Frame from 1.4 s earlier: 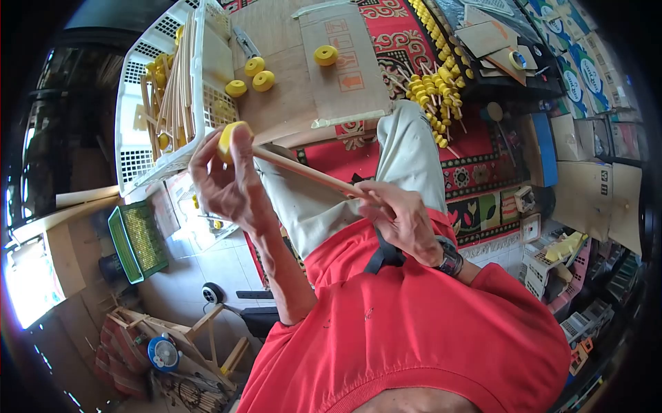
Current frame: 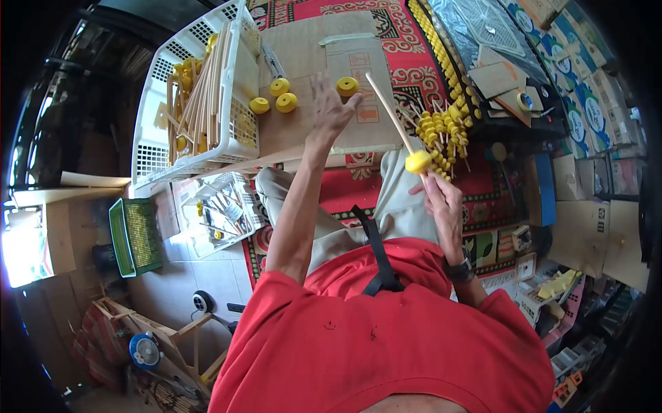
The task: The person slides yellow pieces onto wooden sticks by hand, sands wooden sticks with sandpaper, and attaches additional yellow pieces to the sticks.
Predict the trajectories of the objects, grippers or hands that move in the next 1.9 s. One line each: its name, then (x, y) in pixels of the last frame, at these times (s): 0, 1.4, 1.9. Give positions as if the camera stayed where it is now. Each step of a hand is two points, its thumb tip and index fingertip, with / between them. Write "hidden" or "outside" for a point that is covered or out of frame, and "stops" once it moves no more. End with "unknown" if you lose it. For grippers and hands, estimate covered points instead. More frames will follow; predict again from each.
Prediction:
wooden stick: (398, 126) (343, 188) (312, 220)
yellow plastic wheel: (418, 162) (382, 213) (358, 239)
yellow plastic wheel: (348, 86) (272, 146) (233, 173)
left hand: (351, 93)/(330, 76) (284, 157)/(252, 138) (240, 176)/(202, 162)
right hand: (427, 179)/(417, 177) (400, 225)/(397, 214) (380, 255)/(371, 244)

